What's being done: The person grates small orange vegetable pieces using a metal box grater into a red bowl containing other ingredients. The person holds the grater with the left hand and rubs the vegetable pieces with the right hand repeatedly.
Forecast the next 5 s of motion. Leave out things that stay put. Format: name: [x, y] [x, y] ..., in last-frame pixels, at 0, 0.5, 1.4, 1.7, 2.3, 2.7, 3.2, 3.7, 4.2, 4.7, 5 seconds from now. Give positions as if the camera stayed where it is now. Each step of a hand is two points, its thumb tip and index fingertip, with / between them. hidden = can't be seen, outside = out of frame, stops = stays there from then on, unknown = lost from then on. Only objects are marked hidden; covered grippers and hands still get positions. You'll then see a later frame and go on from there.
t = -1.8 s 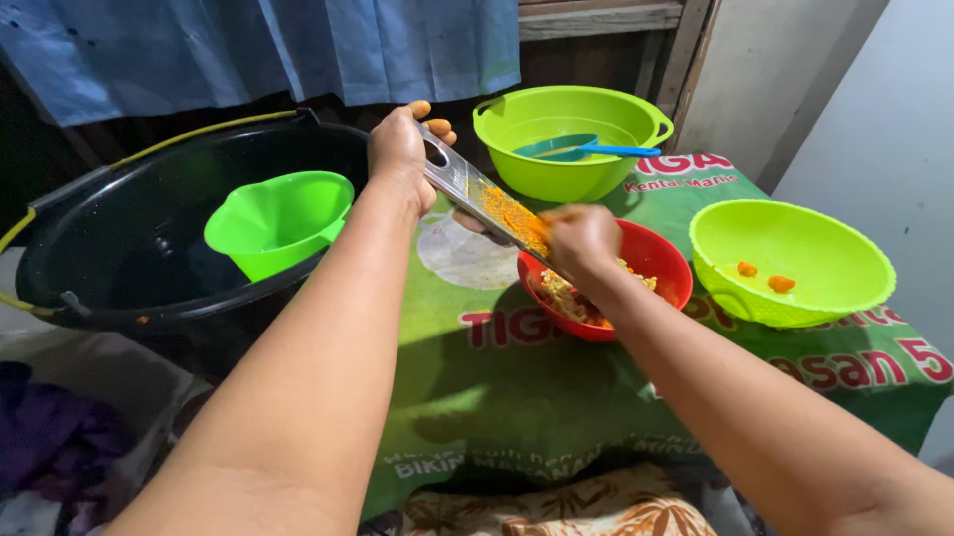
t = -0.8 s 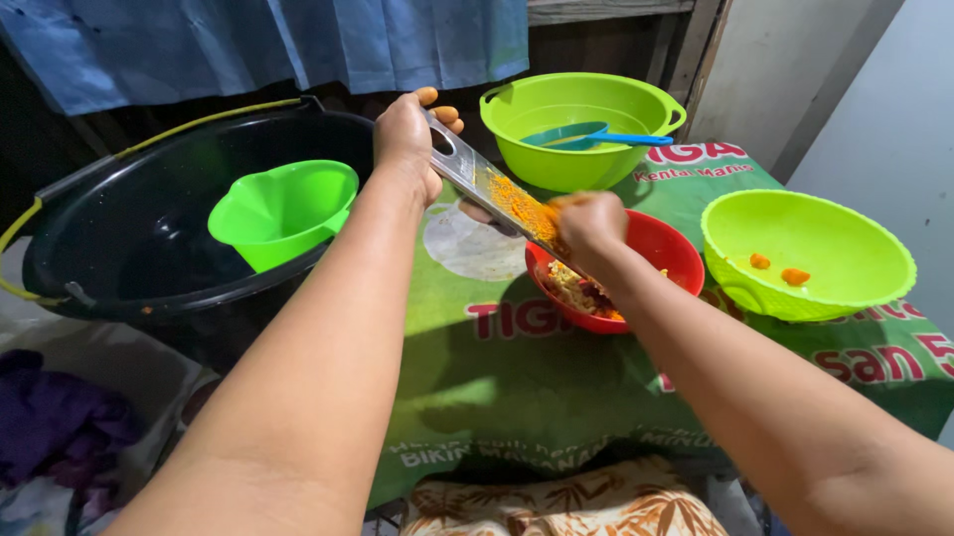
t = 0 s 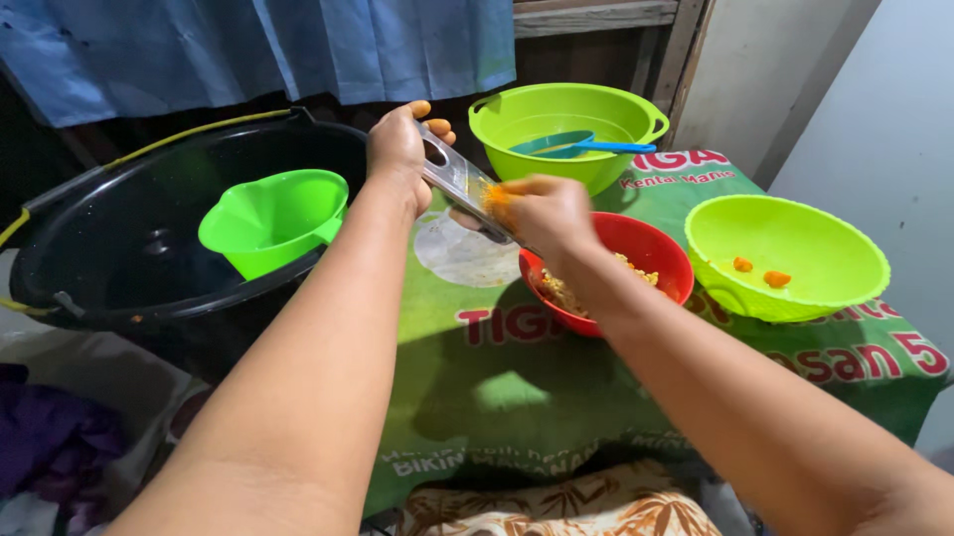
flat metal grater: [486, 205] [510, 221] [503, 223] [505, 225] [503, 221] [503, 221] [503, 223] [501, 225] [502, 223] [496, 217] [503, 223]
small orange vegetable piece: [499, 198] [602, 274] [545, 310] [593, 268] [560, 257] [579, 272] [566, 260] [559, 249] [576, 264] [517, 219] [569, 225]
left hand: [409, 111]/[424, 104] [414, 112]/[429, 109] [415, 84]/[419, 94] [413, 100]/[421, 105] [417, 99]/[425, 99] [417, 101]/[425, 101] [420, 112]/[425, 102] stops
right hand: [507, 207]/[504, 198] [612, 280]/[606, 275] [555, 328]/[536, 318] [588, 261]/[580, 258] [570, 250]/[559, 245] [571, 256]/[565, 252] [563, 249]/[558, 249] [564, 245]/[555, 241] [591, 271]/[581, 264] [547, 236]/[530, 223] [568, 228]/[558, 214]

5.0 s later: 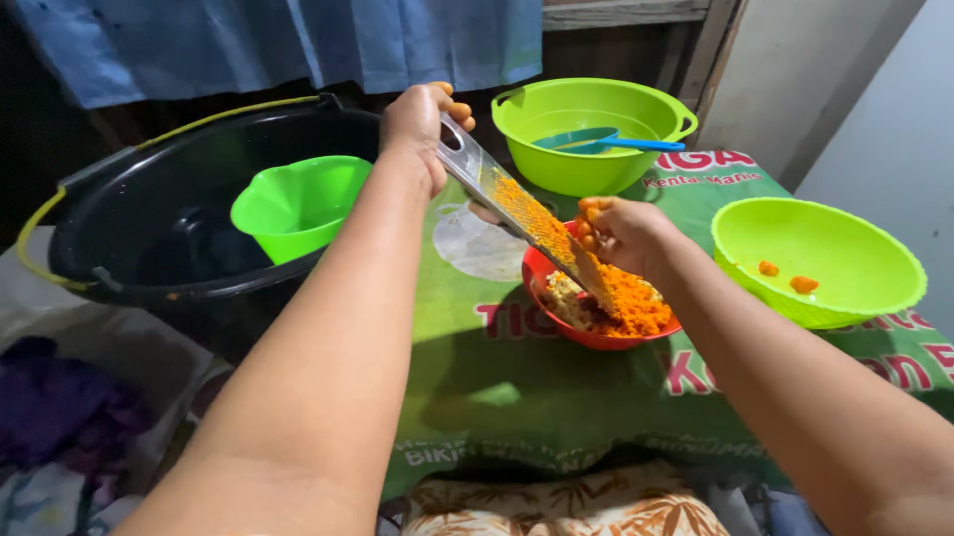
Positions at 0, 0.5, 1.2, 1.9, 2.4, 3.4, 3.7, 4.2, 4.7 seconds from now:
small orange vegetable piece: [590, 219] [560, 221] [553, 224] [604, 272] [601, 267] [598, 263] [601, 265] [606, 267] [591, 254]
right hand: [589, 222]/[579, 207] [568, 220]/[557, 211] [580, 240]/[566, 225] [591, 247]/[590, 250] [591, 252]/[585, 251] [598, 257]/[594, 258] [604, 262]/[586, 257] [606, 274]/[597, 266] [600, 259]/[586, 250]

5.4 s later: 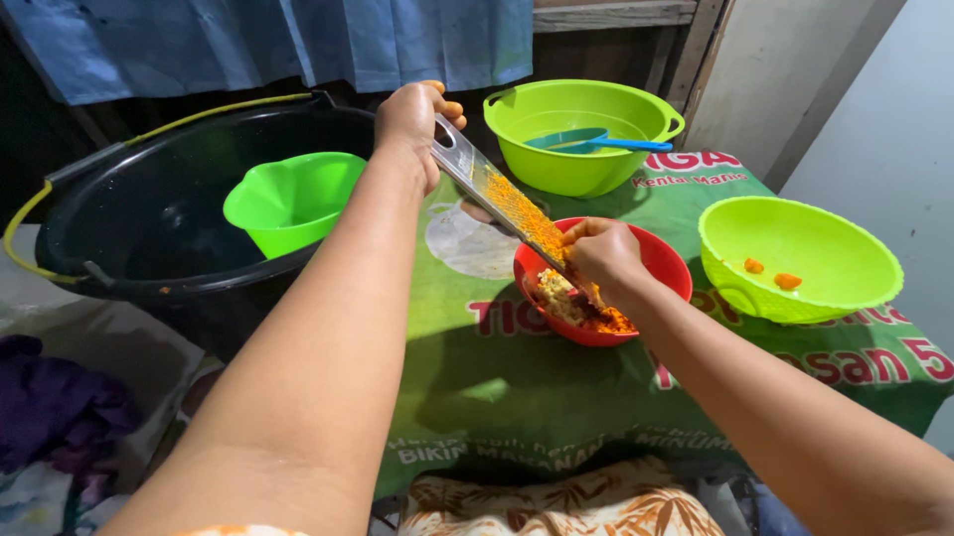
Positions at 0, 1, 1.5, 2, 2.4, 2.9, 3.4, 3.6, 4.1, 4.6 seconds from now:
small orange vegetable piece: [566, 247] [585, 252] [726, 242] [730, 282] stops
larger orange vegetable piece: [787, 281] [787, 281] hidden hidden hidden hidden [572, 245] [541, 218] [547, 208] [541, 222]
right hand: [585, 259]/[572, 251] [603, 259]/[590, 249] [738, 251]/[724, 243] [744, 306]/[750, 303] [745, 306]/[750, 303] [740, 300]/[740, 294] [566, 238]/[566, 228] [563, 226]/[558, 211] [555, 203]/[549, 193] [546, 208]/[547, 200]

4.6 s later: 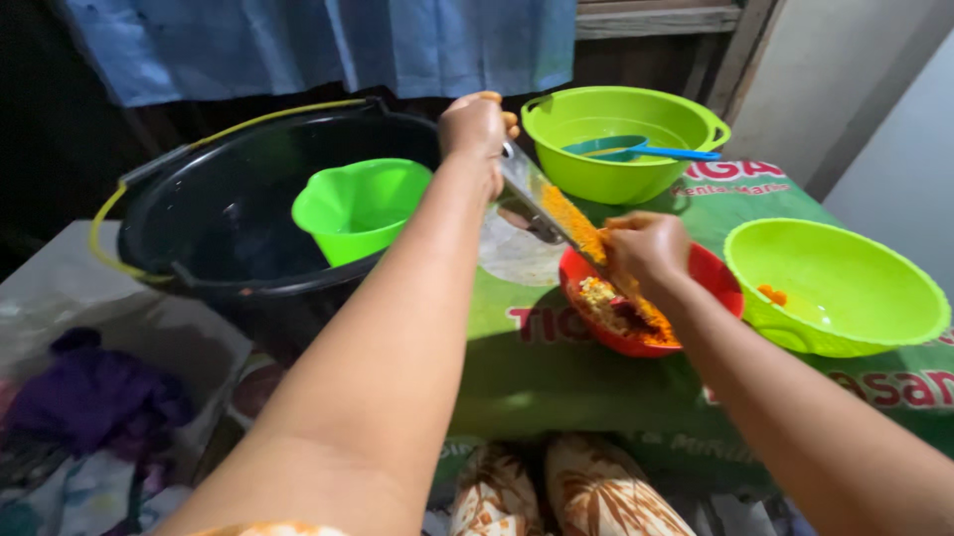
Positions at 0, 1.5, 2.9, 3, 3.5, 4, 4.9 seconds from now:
larger orange vegetable piece: [605, 240] [637, 270] [632, 262] [611, 246] [606, 236] [602, 226] [580, 204]
right hand: [602, 223]/[603, 215] [627, 265]/[623, 256] [632, 269]/[626, 262] [628, 260]/[620, 251] [620, 249]/[613, 236] [609, 237]/[604, 226] [595, 222]/[587, 210]

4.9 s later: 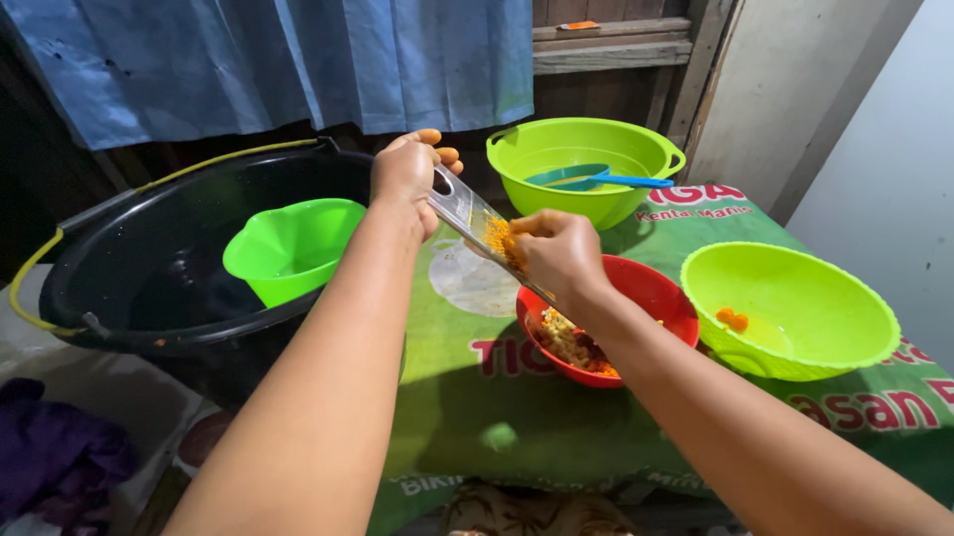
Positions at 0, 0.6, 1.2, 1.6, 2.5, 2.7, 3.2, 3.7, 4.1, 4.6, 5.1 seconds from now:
larger orange vegetable piece: [513, 240] [532, 249] [575, 284] [543, 266] [530, 264] [594, 308] [584, 297] [575, 288] [554, 260] [565, 275] [534, 255]
right hand: [537, 253]/[529, 241] [539, 255]/[532, 241] [571, 280]/[570, 268] [557, 277]/[550, 265] [556, 278]/[548, 264] [587, 303]/[581, 291] [573, 287]/[571, 276] [569, 280]/[563, 265] [555, 256]/[545, 243] [565, 268]/[557, 254] [528, 270]/[537, 245]

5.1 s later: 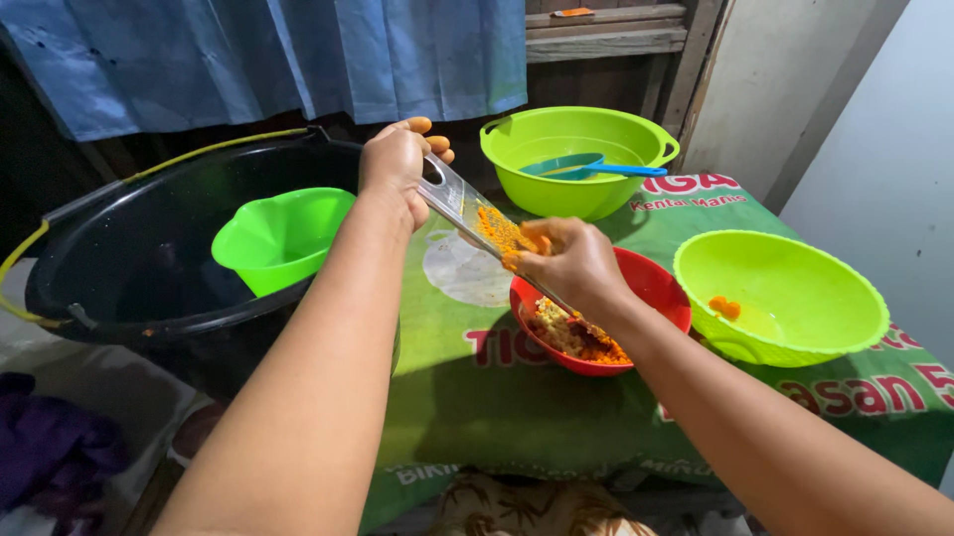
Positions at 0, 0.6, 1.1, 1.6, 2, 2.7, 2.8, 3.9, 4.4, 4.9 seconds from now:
larger orange vegetable piece: [529, 246] [545, 259] [563, 270] [553, 257] [584, 286] [499, 227] [512, 235] [531, 244] [512, 227] [499, 219]
right hand: [524, 260]/[533, 236] [554, 252]/[538, 233] [550, 261]/[549, 241] [545, 246]/[550, 249] [554, 255]/[559, 264] [527, 238]/[518, 226] [537, 249]/[527, 239] [543, 259]/[531, 240] [546, 255]/[525, 238] [537, 234]/[511, 219]

